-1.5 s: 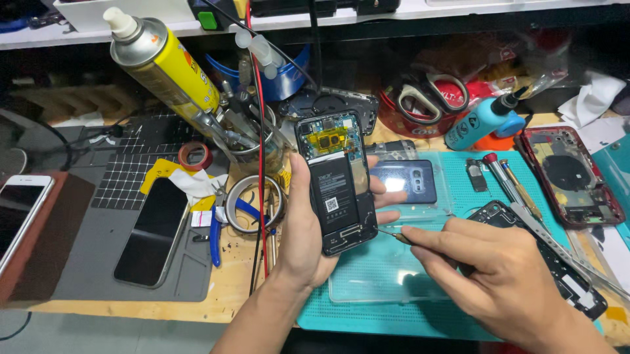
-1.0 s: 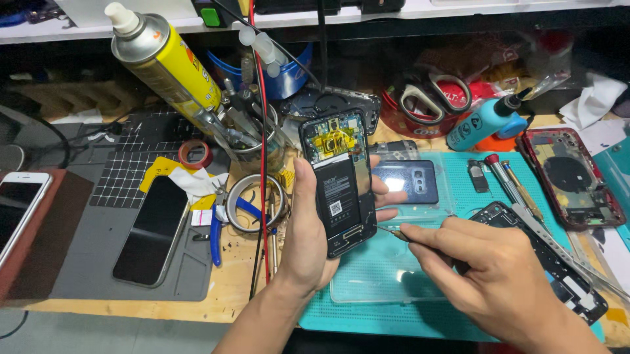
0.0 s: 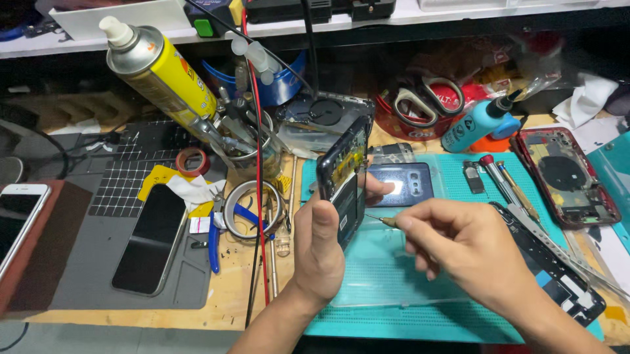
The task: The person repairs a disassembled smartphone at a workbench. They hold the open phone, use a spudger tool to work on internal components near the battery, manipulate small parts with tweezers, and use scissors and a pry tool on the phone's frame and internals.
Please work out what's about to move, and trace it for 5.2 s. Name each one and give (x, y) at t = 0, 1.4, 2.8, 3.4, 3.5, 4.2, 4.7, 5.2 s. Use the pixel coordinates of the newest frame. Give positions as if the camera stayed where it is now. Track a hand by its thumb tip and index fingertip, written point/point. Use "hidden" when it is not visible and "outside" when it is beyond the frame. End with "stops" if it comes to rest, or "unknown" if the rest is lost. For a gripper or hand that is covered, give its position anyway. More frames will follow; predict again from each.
opened smartphone with exposed battery: (345, 182) (348, 180) (334, 183) (355, 183) (357, 179) (331, 199) (334, 204) (363, 189)
brass precision screwdriver: (408, 227) (417, 227) (412, 223) (401, 219) (410, 223) (426, 235) (412, 236) (399, 227)
small black speaker module: hidden hidden (354, 235) (366, 231) (363, 234) (345, 254) (346, 257) hidden
left hand: (314, 208)/(374, 184) (321, 201)/(375, 182) (286, 158)/(365, 152) (320, 162)/(377, 161) (331, 171)/(376, 163) (285, 175)/(372, 174) (288, 185)/(370, 180) (344, 236)/(379, 193)
right hand: (401, 226)/(398, 228) (408, 234)/(399, 218) (390, 228)/(390, 213) (395, 238)/(398, 225) (403, 246)/(408, 235) (418, 247)/(417, 215) (407, 246)/(400, 222) (407, 230)/(399, 240)

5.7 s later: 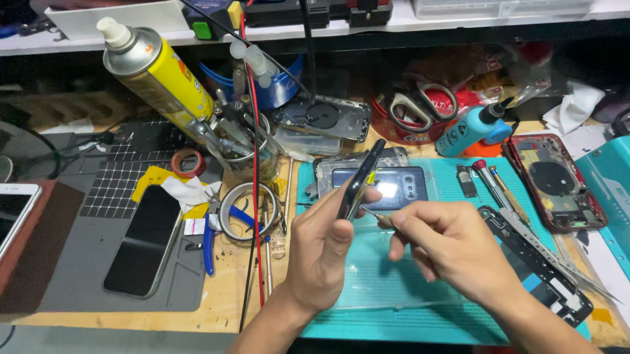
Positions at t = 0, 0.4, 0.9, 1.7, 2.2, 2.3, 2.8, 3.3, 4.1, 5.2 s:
opened smartphone with exposed battery: (360, 185) (354, 189) (357, 193) (354, 191) (359, 190) (360, 190) (357, 197) (347, 210) (325, 199) (348, 201)
brass precision screwdriver: (396, 225) (406, 232) (406, 231) (398, 228) (400, 229) (401, 231) (410, 240) (400, 232) (413, 229) (387, 214)
small black speaker module: hidden hidden hidden hidden hidden hidden hidden (358, 260) (337, 247) (350, 255)
left hand: (342, 226)/(369, 186) (334, 222)/(371, 196) (334, 224)/(375, 200) (331, 223)/(372, 203) (338, 225)/(375, 200) (337, 227)/(374, 200) (334, 221)/(375, 204) (315, 196)/(377, 204) (287, 182)/(347, 178) (311, 170)/(365, 188)
right hand: (394, 220)/(384, 234) (388, 238)/(384, 208) (398, 244)/(385, 209) (402, 223)/(387, 216) (392, 234)/(391, 216) (406, 223)/(388, 215) (405, 248)/(397, 238) (381, 236)/(381, 218) (401, 247)/(404, 236) (384, 235)/(374, 213)

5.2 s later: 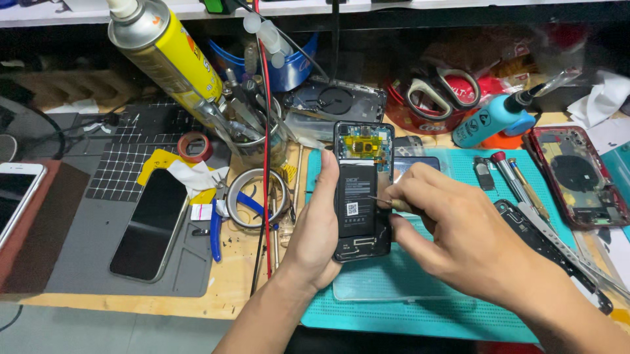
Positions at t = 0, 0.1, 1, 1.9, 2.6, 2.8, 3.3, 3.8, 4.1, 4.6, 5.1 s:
opened smartphone with exposed battery: (363, 191) (364, 191) (364, 191) (316, 185) (361, 191) (351, 192) (359, 190) (539, 202) (534, 219) (527, 219) (399, 157)
brass precision screwdriver: (404, 206) (403, 204) (409, 205) (409, 244) (436, 231) (435, 232) (446, 260) stops
flat metal pry tool: (583, 248) (583, 248) (583, 248) (583, 248) (583, 248) (583, 248) hidden hidden hidden (624, 263) (474, 174)
small black speaker module: (363, 246) (363, 247) (363, 246) (340, 236) (382, 239) (372, 242) (379, 240) (487, 263) (546, 275) (542, 276) (440, 210)
left hand: (325, 157)/(381, 178) (327, 158)/(383, 180) (328, 158)/(380, 178) (279, 171)/(337, 154) (326, 172)/(393, 180) (317, 175)/(386, 179) (334, 171)/(394, 179) (583, 200)/(570, 204) (566, 207)/(564, 217) (557, 201)/(552, 208) (415, 135)/(439, 139)
right hand: (400, 226)/(391, 204) (395, 225)/(389, 205) (392, 234)/(382, 205) (402, 253)/(413, 242) (422, 234)/(451, 224) (411, 229)/(438, 217) (524, 185)/(531, 177) (573, 249)/(588, 247) (570, 250)/(586, 242) outside (491, 205)/(481, 183)

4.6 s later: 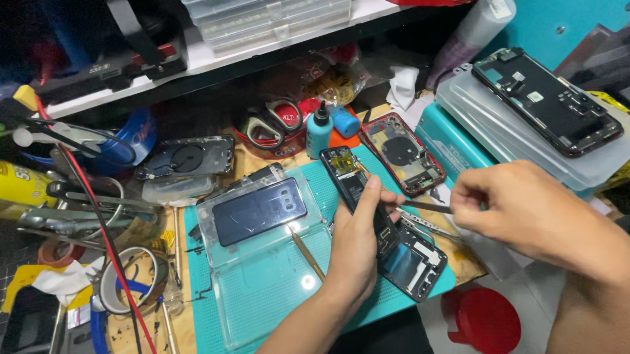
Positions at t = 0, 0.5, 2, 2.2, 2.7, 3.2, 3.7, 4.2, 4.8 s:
opened smartphone with exposed battery: (362, 202) (222, 194) (197, 201) (199, 200) (201, 197) (199, 195) (193, 200) (196, 198) (188, 196)
flat metal pry tool: (438, 208) (292, 184) (302, 209) (303, 227) (284, 233) (286, 234) (275, 247) (282, 246) (233, 258)
small black speaker module: (387, 243) (272, 226) (220, 247) (219, 249) (219, 245) (221, 241) (218, 245) (218, 246) (218, 237)
left hand: (371, 180)/(380, 184) (220, 174)/(258, 165) (140, 192)/(218, 177) (142, 188)/(218, 173) (144, 183)/(217, 170) (144, 183)/(217, 174) (134, 191)/(213, 166) (139, 190)/(225, 180) (134, 195)/(219, 180)
right hand: (458, 207)/(469, 209) (317, 204)/(309, 188) (291, 225)/(290, 219) (285, 240)/(287, 230) (268, 251)/(269, 239) (257, 252)/(260, 241) (255, 259)/(254, 242) (255, 261)/(261, 247) (242, 254)/(255, 254)

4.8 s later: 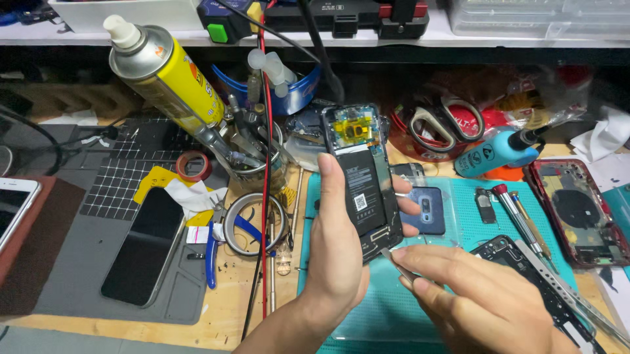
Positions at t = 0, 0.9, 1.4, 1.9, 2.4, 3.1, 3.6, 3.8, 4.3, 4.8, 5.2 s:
opened smartphone with exposed battery: (362, 183) (376, 181) (353, 189) (358, 202) (358, 211) (371, 208) (371, 209) (375, 208) (372, 205) (382, 206) (400, 210)
flat metal pry tool: (418, 281) (445, 284) (547, 284) (538, 290) (521, 302) (504, 231) (492, 231) (490, 229) (485, 227) (522, 282) (512, 304)
small black speaker module: (380, 240) (409, 238) (393, 247) (400, 262) (409, 258) (401, 279) (400, 280) (402, 279) (402, 274) (394, 275) (394, 284)
left hand: (316, 163)/(394, 177) (307, 159)/(397, 141) (387, 196)/(384, 148) (389, 208)/(393, 174) (404, 227)/(403, 188) (405, 223)/(414, 182) (397, 214)/(408, 174) (398, 211)/(412, 176) (402, 204)/(415, 187) (327, 183)/(418, 197) (338, 195)/(428, 215)
right hand: (408, 272)/(430, 282) (447, 293)/(445, 267) (487, 261)/(509, 253) (478, 266)/(496, 264) (457, 262)/(485, 268) (468, 247)/(480, 246) (466, 245)/(474, 244) (467, 242)/(474, 240) (468, 236)/(472, 238) (465, 286)/(475, 268) (442, 301)/(453, 283)

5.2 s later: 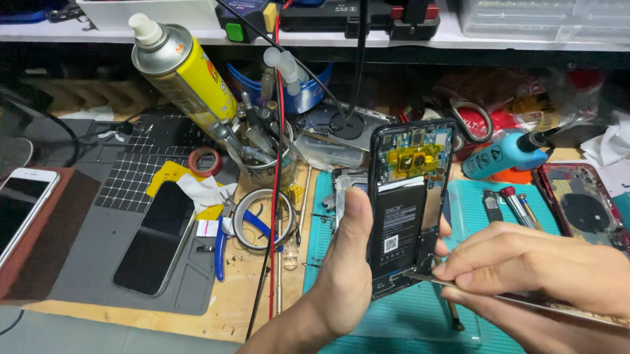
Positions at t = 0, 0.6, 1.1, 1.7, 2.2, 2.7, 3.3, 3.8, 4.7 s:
opened smartphone with exposed battery: (408, 206) (401, 194) (391, 183) (398, 188) (409, 196) (425, 210) (428, 209) (411, 201) (388, 217)
flat metal pry tool: (517, 300) (502, 302) (500, 292) (532, 285) (528, 300) (504, 287) (418, 291) (428, 332) (494, 343)
small black speaker module: (401, 278) (393, 261) (402, 245) (408, 252) (400, 261) (410, 267) (403, 274) (402, 296) (465, 261)
left hand: (348, 190)/(435, 212) (350, 190)/(434, 206) (334, 151)/(422, 145) (336, 153)/(431, 156) (362, 182)/(435, 193) (385, 201)/(437, 224) (389, 201)/(436, 231) (369, 183)/(437, 223) (423, 250)/(428, 223)
right hand: (447, 297)/(459, 278) (438, 294)/(450, 275) (439, 285)/(450, 277) (471, 280)/(482, 272) (482, 242)/(455, 205) (428, 269)/(440, 239) (424, 298)/(424, 260) (417, 288)/(421, 272) (488, 283)/(486, 259)

